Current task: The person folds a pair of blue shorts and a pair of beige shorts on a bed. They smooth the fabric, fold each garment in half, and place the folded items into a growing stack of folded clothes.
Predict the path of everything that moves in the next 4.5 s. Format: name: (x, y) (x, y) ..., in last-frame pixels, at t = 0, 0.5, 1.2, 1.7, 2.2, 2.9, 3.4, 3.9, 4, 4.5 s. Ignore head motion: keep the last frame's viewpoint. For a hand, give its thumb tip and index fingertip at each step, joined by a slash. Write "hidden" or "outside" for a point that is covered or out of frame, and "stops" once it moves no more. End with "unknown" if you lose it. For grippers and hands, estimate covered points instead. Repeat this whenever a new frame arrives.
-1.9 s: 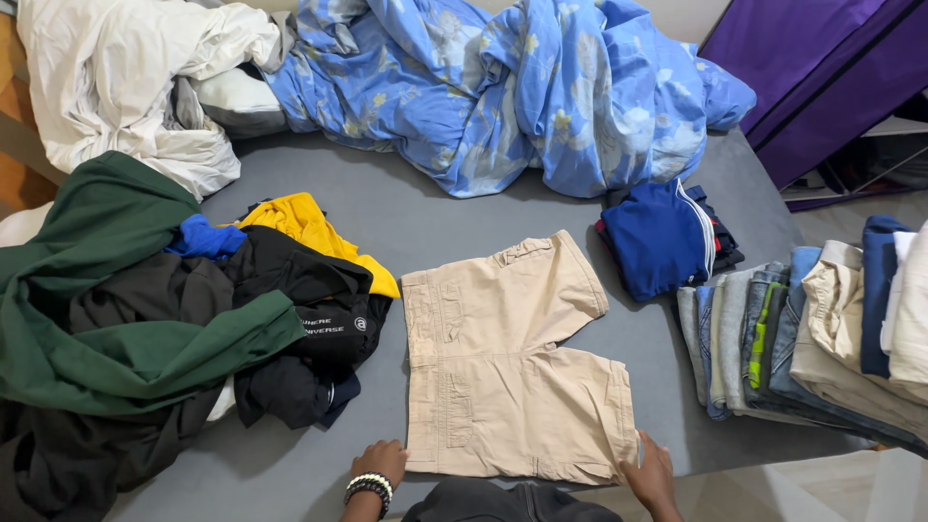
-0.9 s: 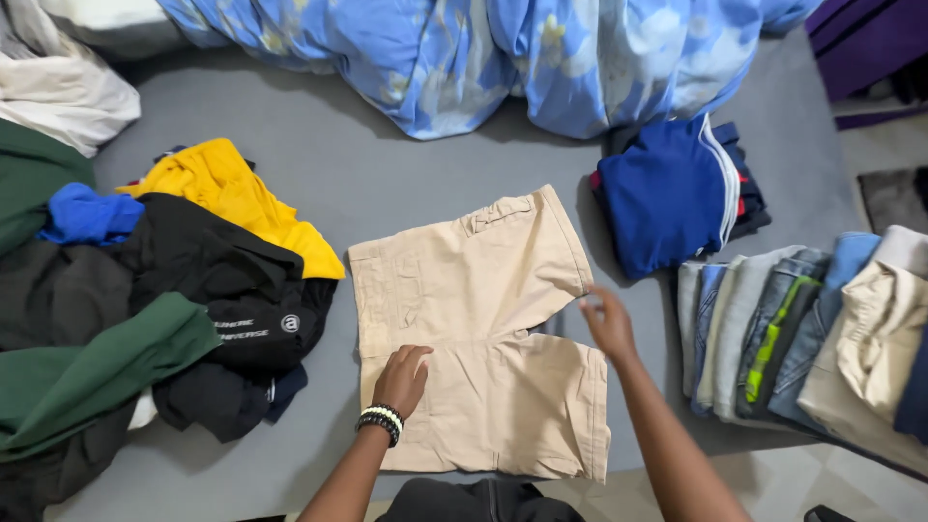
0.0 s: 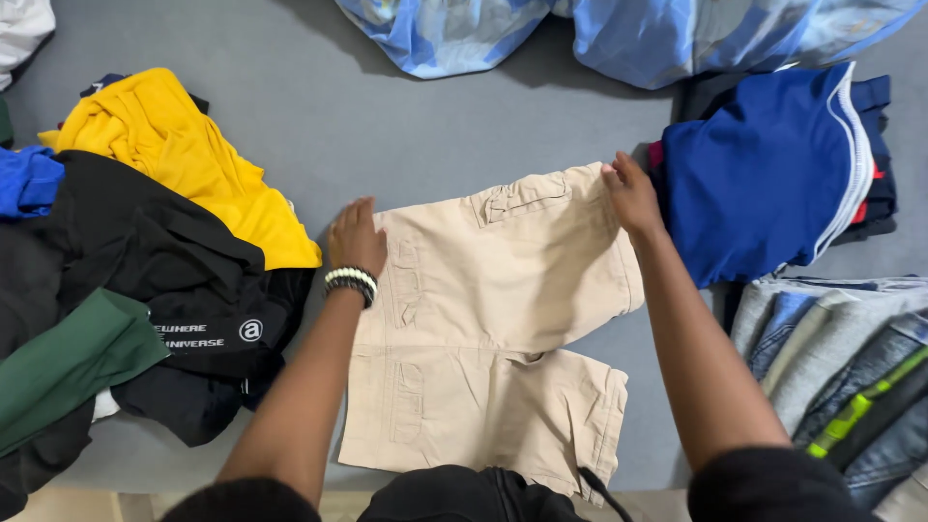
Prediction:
beige cargo shorts: (486, 331) (479, 330) (484, 303) stops
left hand: (383, 234)/(372, 206) (360, 216)/(344, 206) (449, 253)/(437, 216) (438, 256)/(433, 221) (434, 258)/(429, 223) (417, 339)/(401, 302) (400, 357)/(396, 322) stops
right hand: (603, 171)/(611, 160) (609, 195)/(636, 188) (501, 235)/(502, 201) (545, 223)/(554, 188) (543, 225)/(553, 189) (545, 231)/(552, 196) (538, 238)/(547, 204) (491, 370)/(507, 341) (549, 382)/(575, 351) (575, 394)/(581, 362)

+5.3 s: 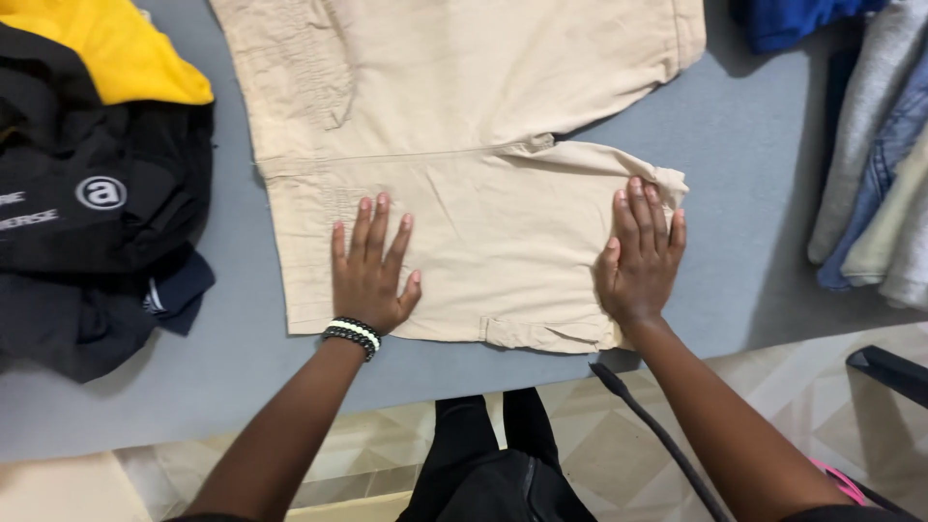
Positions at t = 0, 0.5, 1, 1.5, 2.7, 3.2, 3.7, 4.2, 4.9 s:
left hand: (417, 269)/(411, 214) (414, 269)/(408, 215) (408, 268)/(403, 214) (411, 270)/(397, 217) (400, 270)/(391, 219) (402, 271)/(391, 220) (397, 271)/(387, 221) (403, 270)/(391, 220) (406, 271)/(399, 222)
right hand: (612, 238)/(616, 191) (608, 239)/(614, 191) (606, 239)/(611, 192) (576, 186)/(586, 182) (344, 113)/(345, 88) (353, 60)/(358, 55) (531, 109)/(546, 63) (557, 159)/(588, 130) (702, 141)/(693, 178)

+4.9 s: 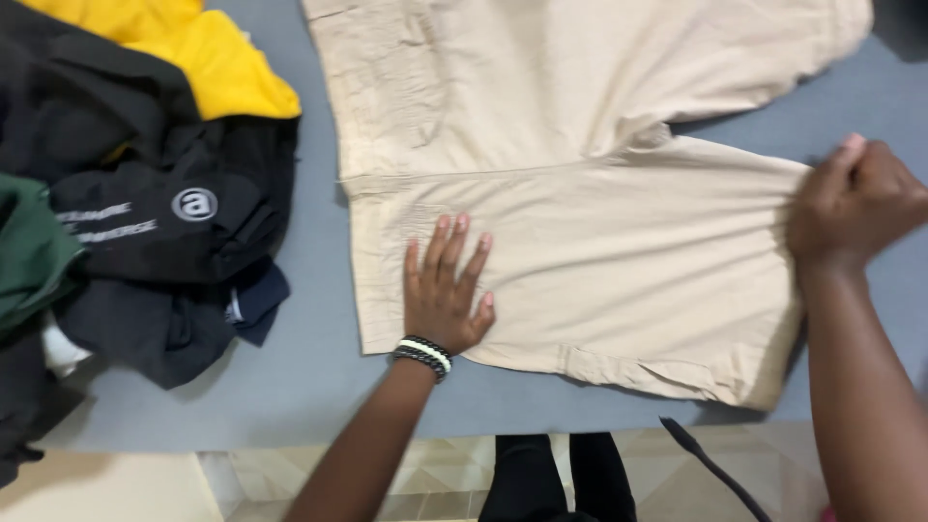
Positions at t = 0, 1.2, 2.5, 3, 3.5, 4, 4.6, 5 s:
beige cargo shorts: (573, 167) (573, 173) (550, 181) (550, 177) (550, 174) (545, 166) (552, 172) (552, 172)
left hand: (490, 291)/(487, 237) (677, 244)/(707, 225) (747, 399)/(804, 365) (750, 401)/(798, 354) (829, 363)/(840, 276) (811, 372)/(834, 283) (799, 374)/(804, 296) (800, 372)/(812, 288)
right hand: (859, 148)/(844, 193) (877, 117)/(842, 175) (836, 158)/(851, 143) (835, 146)/(841, 134) (828, 149)/(855, 141) (839, 150)/(873, 134) (763, 224)/(768, 159) (775, 149)/(790, 85)

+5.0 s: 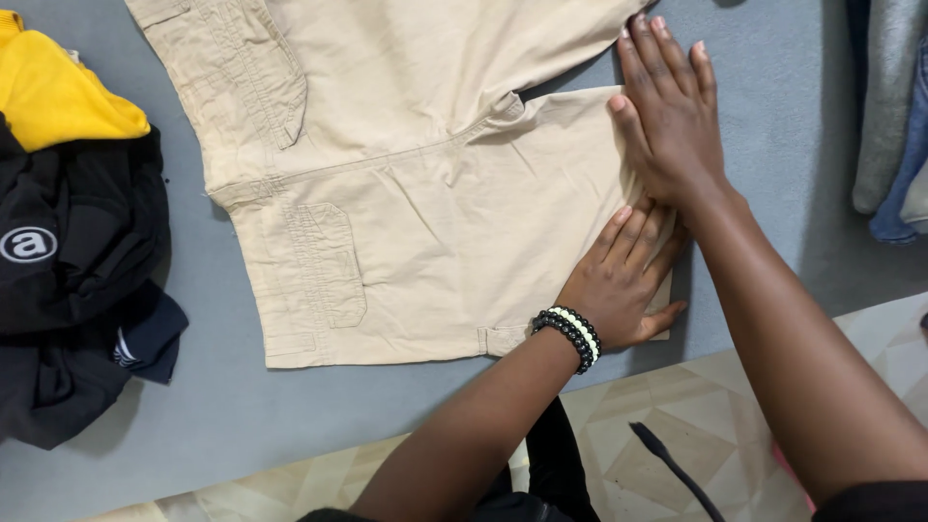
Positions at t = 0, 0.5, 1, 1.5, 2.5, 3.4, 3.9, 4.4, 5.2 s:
left hand: (685, 307)/(681, 227) (705, 357)/(696, 258) (693, 334)/(707, 276) (622, 351)/(649, 288) (627, 328)/(668, 299) (433, 276)/(382, 233) (400, 284)/(364, 234) (429, 284)/(362, 237) (427, 282)/(363, 238)
right hand: (616, 101)/(620, 37) (613, 101)/(620, 37) (682, 46)/(688, 98) (689, 55)/(686, 101) (686, 51)/(689, 84) (458, 202)/(442, 140) (386, 277)/(373, 223) (453, 237)/(453, 190) (526, 264)/(532, 207)

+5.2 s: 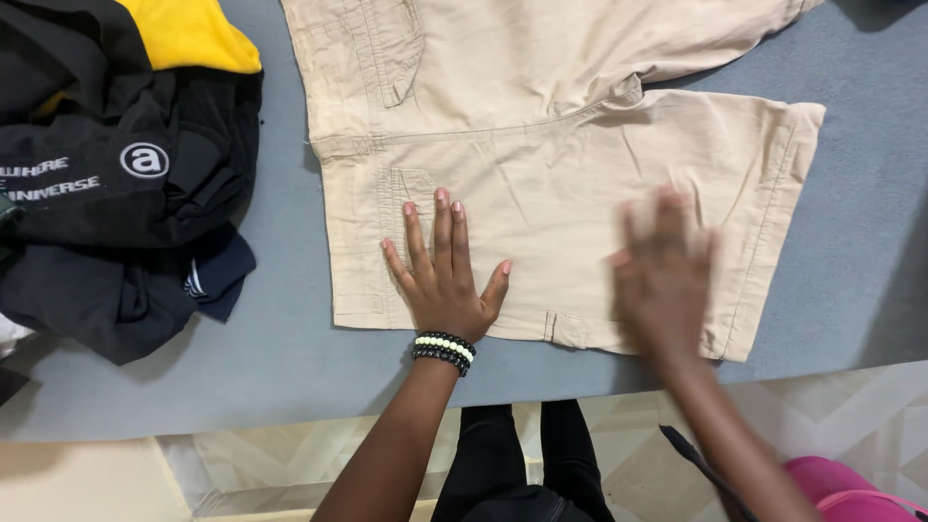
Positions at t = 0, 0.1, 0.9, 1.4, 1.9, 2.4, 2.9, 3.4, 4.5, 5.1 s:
beige cargo shorts: (544, 130) (544, 130) (544, 130) (544, 130) (544, 130) (541, 133) (547, 111) (547, 131) (561, 118) (561, 118)
left hand: (508, 260)/(457, 206) (509, 262)/(458, 208) (510, 236)/(466, 179) (473, 40)/outside (468, 41)/outside (468, 39)/outside outside outside unknown
right hand: (614, 258)/(631, 201) (676, 227)/(712, 172) (543, 126)/(538, 70) (551, 119)/(547, 63) (548, 118)/(550, 54) outside outside unknown

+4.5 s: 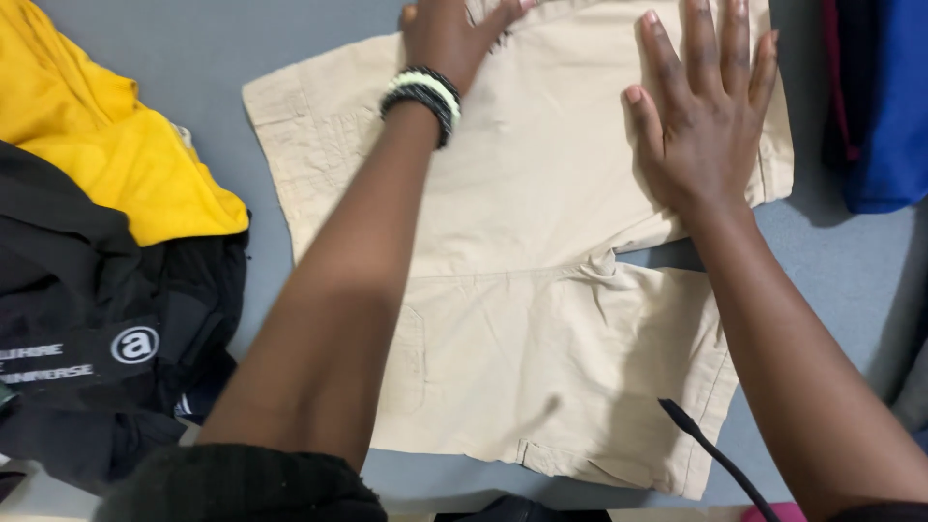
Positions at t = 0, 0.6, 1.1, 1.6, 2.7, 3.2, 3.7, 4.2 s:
beige cargo shorts: (529, 254) (529, 254) (529, 254) (529, 254) (550, 277) (506, 267) (511, 272) (538, 305)
right hand: (626, 88)/(644, 14) (639, 87)/(660, 13) (643, 102)/(687, 19) (583, 486)/(576, 422) (887, 155)/(826, 140) (691, 159)/(727, 159) (672, 160)/(675, 137) (752, 183)/(787, 133)

